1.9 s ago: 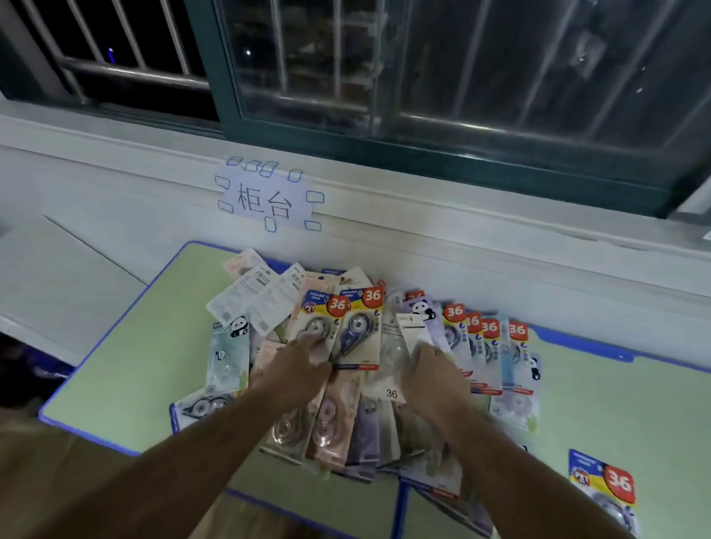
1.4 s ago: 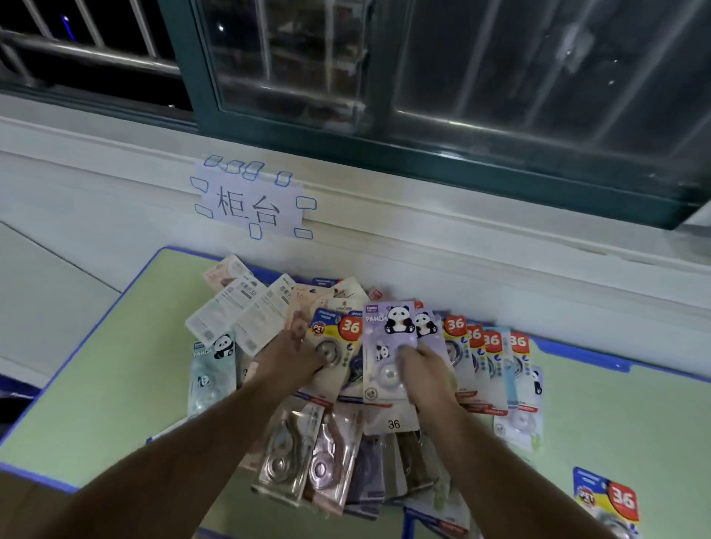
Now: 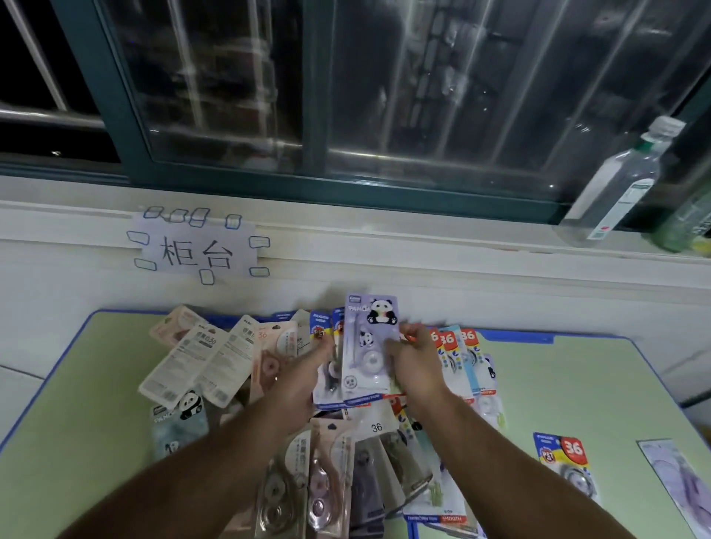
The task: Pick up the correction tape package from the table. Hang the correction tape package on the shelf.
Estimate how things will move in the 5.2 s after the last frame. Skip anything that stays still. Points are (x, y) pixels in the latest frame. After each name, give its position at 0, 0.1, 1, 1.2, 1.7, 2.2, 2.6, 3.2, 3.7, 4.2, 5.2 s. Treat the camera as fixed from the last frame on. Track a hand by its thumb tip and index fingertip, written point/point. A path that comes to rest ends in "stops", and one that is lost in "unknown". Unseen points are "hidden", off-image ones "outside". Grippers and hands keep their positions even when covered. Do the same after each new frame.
white correction tape package: (372, 417) (372, 417) (420, 378) (511, 460) outside hidden hidden hidden hidden hidden hidden
purple panda correction tape package: (369, 345) (344, 359) (368, 376) (448, 434) outside hidden hidden hidden hidden hidden hidden
red-and-blue 36 package with blue tape: (337, 361) (341, 415) (367, 436) (445, 508) outside hidden hidden hidden hidden hidden hidden
red-and-blue 36 package with grey tape: (323, 356) (312, 335) hidden hidden hidden hidden hidden hidden hidden hidden hidden
left hand: (337, 342)/(356, 352) (356, 349)/(364, 359) (395, 381)/(391, 373) (472, 433)/(481, 440) outside unknown
right hand: (389, 343)/(392, 333) (364, 354)/(364, 355) (421, 376)/(417, 378) (513, 460)/(522, 488) outside unknown

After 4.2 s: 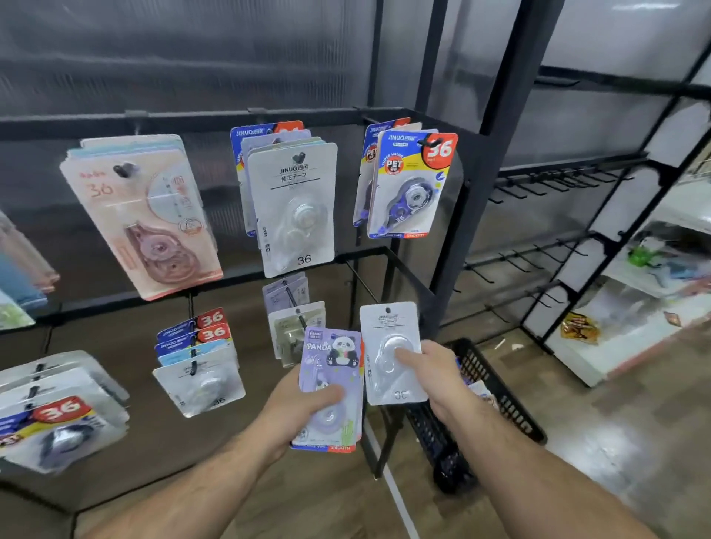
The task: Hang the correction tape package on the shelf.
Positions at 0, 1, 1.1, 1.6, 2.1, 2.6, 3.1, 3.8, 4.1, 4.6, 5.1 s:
white correction tape package: (392, 352) (349, 286) stops
purple panda correction tape package: (331, 386) (349, 387) (355, 383) (382, 347) (384, 352) (362, 297) stops
red-and-blue 36 package with blue tape: (325, 448) (379, 445) (383, 440) (333, 380) (329, 380) (347, 372) (374, 350) (380, 352) (366, 303) stops
red-and-blue 36 package with grey tape: hidden hidden hidden hidden hidden hidden (358, 373) (345, 371) (371, 372) (416, 356) (406, 348)
left hand: (341, 397)/(342, 375) (399, 391)/(379, 367) (405, 385)/(385, 363) (349, 372)/(344, 365) (347, 367)/(341, 361) (370, 361)/(360, 356) (340, 364)/(345, 356) (319, 368)/(322, 359) (342, 364)/(346, 359) (380, 359)/(367, 345) (371, 364)/(357, 339)
right hand: (393, 353)/(394, 352) (381, 373)/(388, 375) (383, 377)/(393, 376) (408, 341)/(413, 343) (410, 345)/(422, 350) (395, 340)/(399, 352) (400, 338)/(406, 339) (400, 340)/(408, 348) (401, 331)/(398, 343) (414, 338)/(418, 344) (405, 328)/(412, 337)

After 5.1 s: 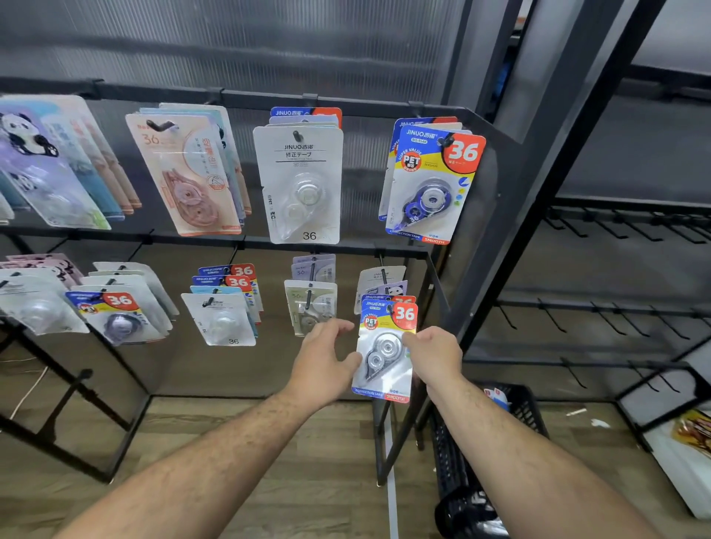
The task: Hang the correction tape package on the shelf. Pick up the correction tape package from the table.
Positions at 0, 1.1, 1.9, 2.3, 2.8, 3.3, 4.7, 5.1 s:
red-and-blue 36 package with grey tape: (386, 349) (361, 341) hidden hidden hidden hidden hidden hidden
left hand: (355, 355)/(351, 327) (168, 520)/(153, 479) outside outside unknown
right hand: (406, 334)/(409, 345) (238, 484)/(238, 436) outside outside outside unknown

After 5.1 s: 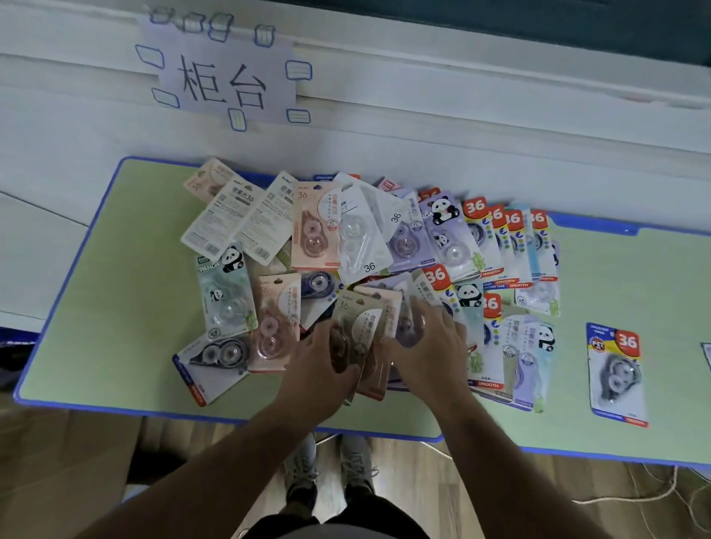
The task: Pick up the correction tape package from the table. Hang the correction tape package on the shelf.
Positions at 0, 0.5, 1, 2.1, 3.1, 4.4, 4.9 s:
olive correction tape package: (353, 339) (359, 327) (451, 335) hidden hidden hidden hidden
pink correction tape package: (381, 339) (391, 327) (483, 356) hidden hidden hidden hidden
lavender correction tape package: (405, 322) (413, 323) (529, 339) hidden hidden hidden hidden
left hand: (362, 371)/(343, 329) (376, 350)/(347, 310) (470, 369)/(457, 315) unknown
right hand: (385, 335)/(415, 299) (386, 337)/(402, 320) (486, 327)/(478, 316) unknown

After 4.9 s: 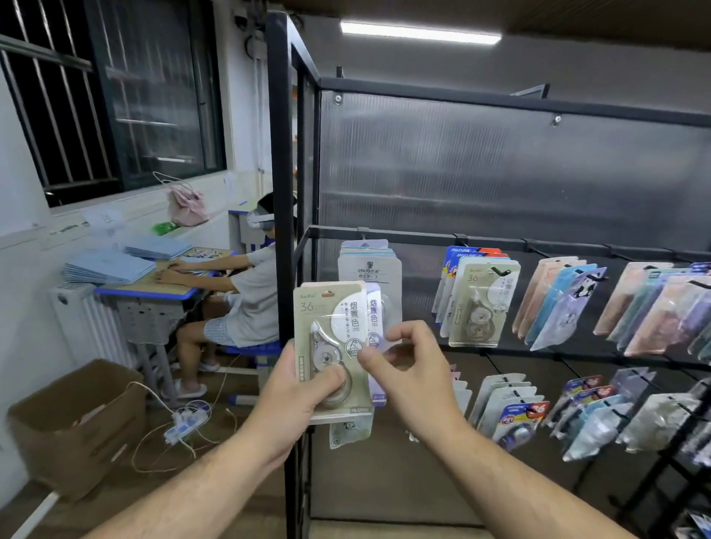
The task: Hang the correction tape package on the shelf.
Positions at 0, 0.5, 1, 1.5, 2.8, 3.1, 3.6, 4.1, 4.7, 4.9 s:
olive correction tape package: (332, 350) (343, 361) (369, 314) (371, 313) (366, 253) (366, 253) hidden hidden hidden hidden
pink correction tape package: hidden hidden (304, 355) (288, 360) (368, 314) (365, 319) (369, 299) (363, 258) stops
lavender correction tape package: (377, 339) (363, 342) (349, 344) (335, 347) (304, 350) (293, 352) (316, 358) (355, 352) (365, 315) (360, 305)
left hand: (345, 376)/(333, 340) (347, 369)/(337, 350) (305, 357)/(308, 356) (293, 368)/(297, 360) (293, 366)/(296, 361) (279, 369)/(285, 364) (303, 375)/(311, 365) (343, 366)/(343, 357) (320, 380)/(323, 341) (317, 377)/(319, 340)
right hand: (358, 351)/(384, 345) (360, 353)/(380, 360) (387, 303)/(396, 314) (386, 310)/(400, 325) (386, 305)/(389, 312) (382, 310)/(387, 320) (385, 292)/(400, 321) (376, 359)/(378, 368) (384, 320)/(389, 332) (379, 314)/(393, 336)

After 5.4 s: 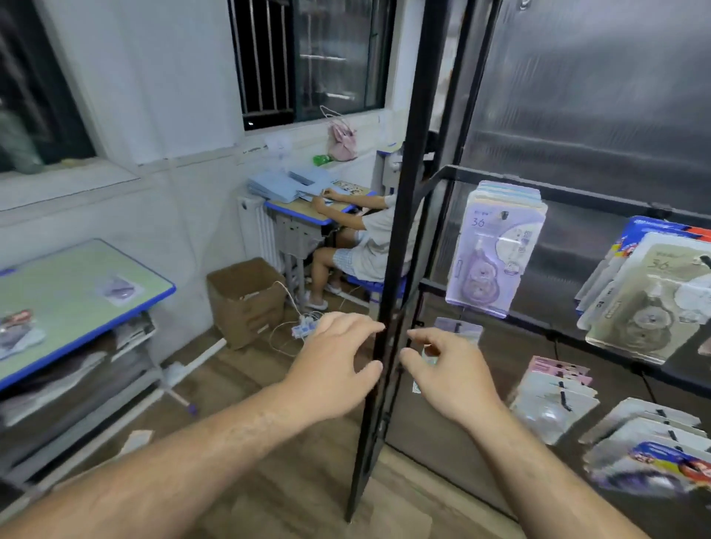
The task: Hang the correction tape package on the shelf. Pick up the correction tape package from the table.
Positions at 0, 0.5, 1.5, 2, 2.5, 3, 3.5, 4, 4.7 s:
left hand: (378, 358)/(382, 320) (156, 412)/(159, 372) outside outside outside outside outside outside outside
right hand: (402, 351)/(402, 336) (173, 401)/(184, 364) outside outside outside outside outside outside outside/(204, 538)

